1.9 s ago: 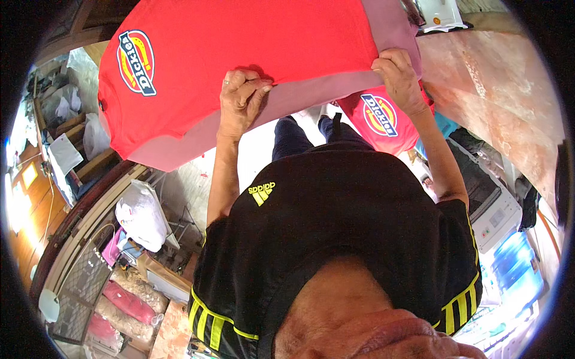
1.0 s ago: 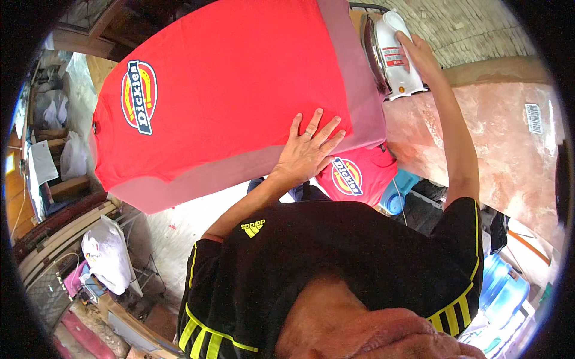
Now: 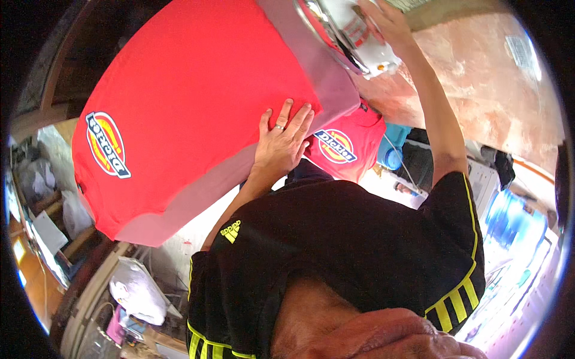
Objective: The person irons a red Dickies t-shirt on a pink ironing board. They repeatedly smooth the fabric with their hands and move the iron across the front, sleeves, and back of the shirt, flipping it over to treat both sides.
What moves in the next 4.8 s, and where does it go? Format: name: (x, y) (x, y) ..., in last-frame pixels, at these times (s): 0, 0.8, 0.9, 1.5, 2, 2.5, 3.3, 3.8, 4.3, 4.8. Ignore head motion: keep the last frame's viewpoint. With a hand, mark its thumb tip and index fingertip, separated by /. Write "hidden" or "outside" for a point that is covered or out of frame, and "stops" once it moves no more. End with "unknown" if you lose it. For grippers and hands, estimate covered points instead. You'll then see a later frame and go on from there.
red sleeveless Dickies shirt: (184, 99) (184, 99) (184, 99) (184, 99) (184, 99) (184, 99) (182, 128) (178, 139) stops
white clothes iron: (355, 34) (339, 23) (339, 28) (296, 44) (291, 47) (304, 60) (272, 91) (241, 105) (280, 87) (274, 104)
left hand: (305, 144)/(311, 113) (277, 133)/(300, 107) (276, 135)/(298, 109) (303, 135)/(317, 112) (307, 134)/(310, 120) (189, 138)/(159, 133) (133, 192)/(132, 202) (131, 196)/(130, 204) (219, 156)/(214, 152) (219, 161)/(214, 157)
right hand: (362, 4)/(360, 13) outside outside (286, 17)/(286, 15) (256, 7)/(270, 6) (291, 40)/(294, 40) (275, 90)/(274, 75) (244, 110)/(238, 91) (286, 85)/(282, 68) (294, 103)/(266, 88)

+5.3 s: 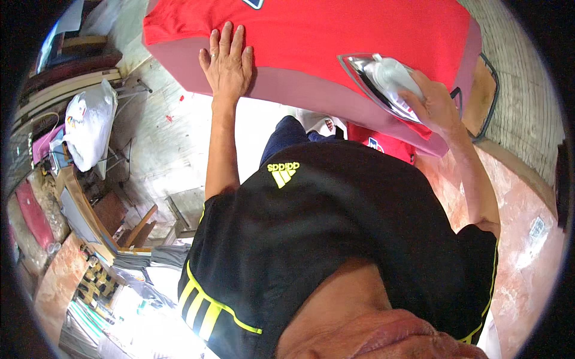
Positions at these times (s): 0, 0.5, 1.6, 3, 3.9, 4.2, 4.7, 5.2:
red sleeveless Dickies shirt: (323, 31) (331, 7) outside outside (321, 14) (325, 17) (324, 25) (324, 25)
white clothes iron: (388, 86) (294, 40) (292, 47) outside (429, 39) (448, 28) (458, 76) (457, 45)
left hand: (251, 48)/(243, 27) (191, 27)/(162, 29) (223, 58)/(219, 56) outside outside outside (396, 13)/outside unknown
right hand: (397, 91)/(399, 72) (289, 35)/(302, 25) (286, 45)/(293, 30) outside (443, 22)/(448, 30) (466, 7)/(461, 20) (475, 64)/(479, 65) (473, 19)/(470, 25)

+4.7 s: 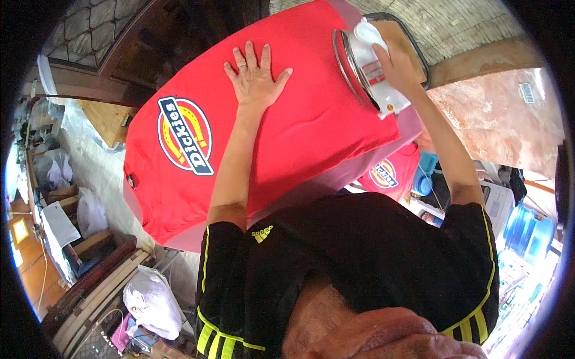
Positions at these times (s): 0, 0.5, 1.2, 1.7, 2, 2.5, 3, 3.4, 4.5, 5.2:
red sleeveless Dickies shirt: (261, 117) (261, 117) (261, 117) (261, 117) (261, 117) (261, 117) (261, 117) (261, 117) (252, 98) (260, 99)
white clothes iron: (373, 68) (347, 37) (326, 48) (328, 106) (307, 125) (389, 131) (304, 159) (255, 186) (186, 223) (182, 220)
right hand: (373, 45)/(375, 37) (333, 3)/(336, 7) (288, 4)/(290, 12) (321, 100)/(316, 85) (295, 122)/(292, 108) (398, 127)/(389, 113) (297, 156)/(295, 139) (234, 190)/(236, 172) (177, 225)/(179, 217) (166, 221)/(174, 207)

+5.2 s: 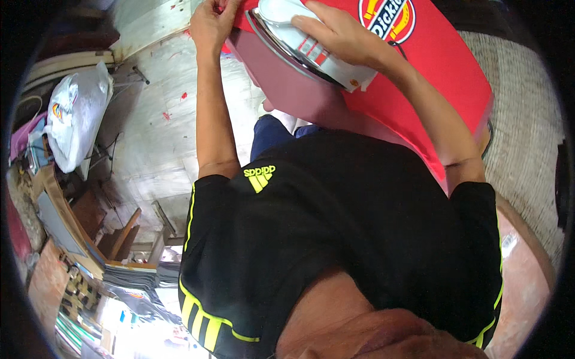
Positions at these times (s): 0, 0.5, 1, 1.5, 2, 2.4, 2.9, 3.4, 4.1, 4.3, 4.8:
red sleeveless Dickies shirt: (418, 67) (395, 70) (413, 66) (401, 64) (389, 65) (381, 70) stops
white clothes iron: (304, 43) (374, 118) (302, 48) (331, 51) (383, 112) (387, 93) (433, 96) (445, 67) (473, 110) (469, 121) (475, 122)
left hand: outside/(224, 10) (227, 0)/(223, 6) (231, 3)/(233, 3) outside outside/(226, 0) (342, 23)/(339, 7) (374, 75)/(372, 37) (399, 72)/(402, 41) (423, 115)/(441, 91) (417, 158)/(437, 139) (414, 165)/(426, 157)
right hand: (298, 23)/(305, 26) (384, 123)/(384, 110) (300, 43)/(299, 31) (325, 41)/(325, 32) (391, 111)/(389, 102) (396, 95)/(399, 78) (443, 84)/(437, 83) (459, 34)/(452, 41) (499, 81)/(488, 89) (489, 96)/(481, 103) (501, 100)/(491, 100)

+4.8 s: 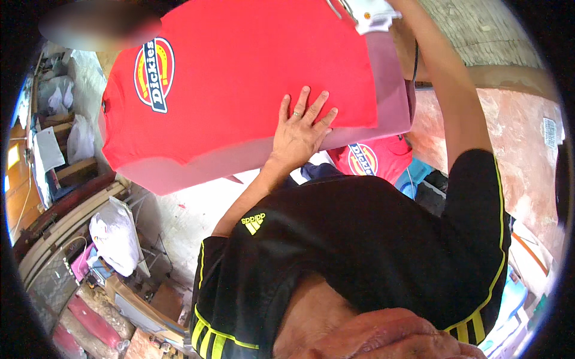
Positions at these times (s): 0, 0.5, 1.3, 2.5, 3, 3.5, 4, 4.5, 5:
red sleeveless Dickies shirt: (243, 72) (243, 72) (243, 72) (243, 72) (243, 72) (243, 72) (246, 76) (244, 89) (255, 105)
white clothes iron: (368, 13) (352, 61) (331, 94) (277, 90) (431, 59) (412, 64) (421, 52) stops
left hand: (328, 132)/(334, 112) (277, 139)/(271, 126) (190, 152)/(188, 148) (184, 145)/(183, 138) (284, 100)/(287, 93) (298, 97)/(301, 91) (357, 82)/(370, 78) (368, 71)/(373, 68) (298, 64)/(291, 40)
right hand: outside (339, 43)/(338, 31) (326, 95)/(327, 84) (258, 88)/(263, 75) (434, 30)/(433, 37) (429, 15)/(422, 24) (386, 91)/(392, 83) (365, 71)/(358, 63) (334, 115)/(326, 110)

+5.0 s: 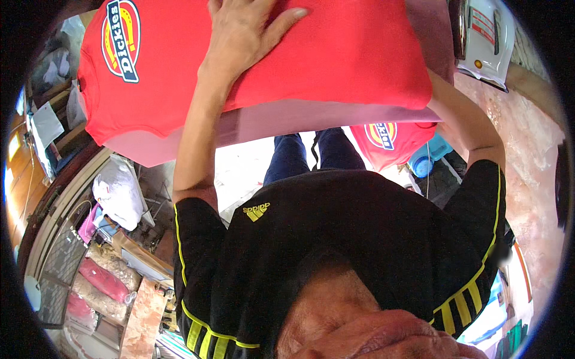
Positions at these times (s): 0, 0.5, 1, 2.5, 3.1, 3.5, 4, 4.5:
red sleeveless Dickies shirt: (256, 54) (258, 46) (240, 4) outside (152, 40) (154, 48) (199, 25) (187, 25)
left hand: (308, 9)/outside (291, 9)/outside (381, 108)/(396, 73) (200, 67)/(192, 63) (111, 110)/(113, 117) (118, 98)/(106, 91) (97, 42)/(98, 42) (95, 34)/(93, 40)
right hand: (356, 76)/(346, 66) (399, 88)/(390, 70) outside unknown

